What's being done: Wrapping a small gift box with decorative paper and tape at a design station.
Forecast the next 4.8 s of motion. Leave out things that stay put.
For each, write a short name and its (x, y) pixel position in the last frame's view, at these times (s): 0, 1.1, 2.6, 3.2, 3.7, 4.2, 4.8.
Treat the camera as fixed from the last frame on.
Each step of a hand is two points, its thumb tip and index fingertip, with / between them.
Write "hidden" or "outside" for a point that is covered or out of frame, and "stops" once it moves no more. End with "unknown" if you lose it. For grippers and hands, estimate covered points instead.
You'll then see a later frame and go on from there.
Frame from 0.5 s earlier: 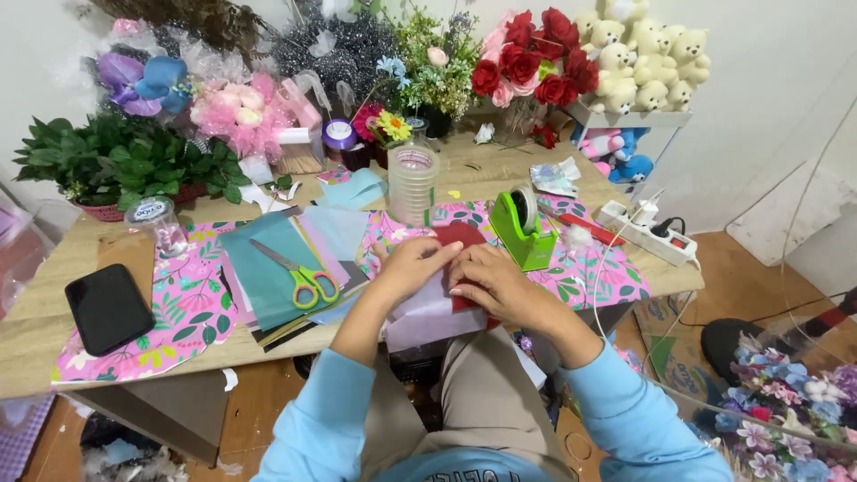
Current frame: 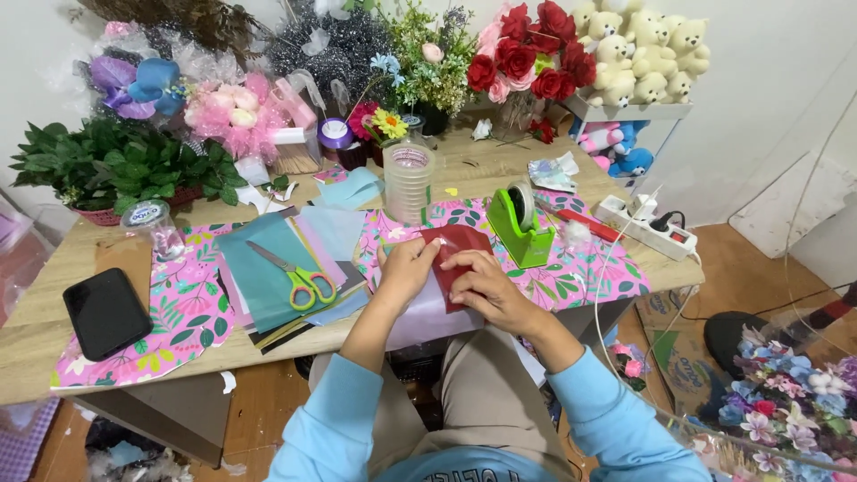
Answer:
red wrapping paper sheet: (457, 252) (462, 270) (469, 254) (478, 248) (496, 270) (497, 323) (470, 316)
lavender-topped stack of paper sheets: (426, 305) (426, 305) (441, 295) (435, 275) (428, 261) (388, 240) (393, 246)
left hand: (441, 241)/(432, 266) (436, 239)/(426, 266) (438, 294)/(448, 273) (433, 271)/(442, 253) (444, 269)/(457, 253) (409, 262)/(419, 236) (475, 336)/(490, 341)
right hand: (452, 298)/(448, 299) (568, 235)/(599, 209) (494, 301)/(502, 273) (498, 273)/(492, 269) (500, 303)/(495, 300) (535, 315)/(533, 305) (523, 330)/(526, 330)

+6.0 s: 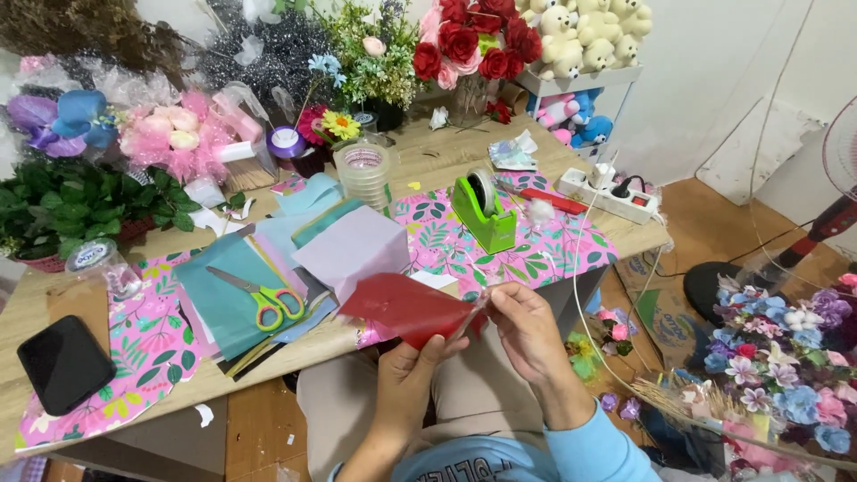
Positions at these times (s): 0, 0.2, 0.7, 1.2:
red wrapping paper sheet: (408, 308) (393, 324) (388, 372) (382, 353)
left hand: (441, 337)/(457, 329) (419, 354)/(433, 357) (379, 373)/(381, 365) (375, 382)/(385, 378)
right hand: (495, 294)/(490, 295) (502, 273)/(495, 280) (549, 207)/(544, 199) (522, 226)/(537, 190)

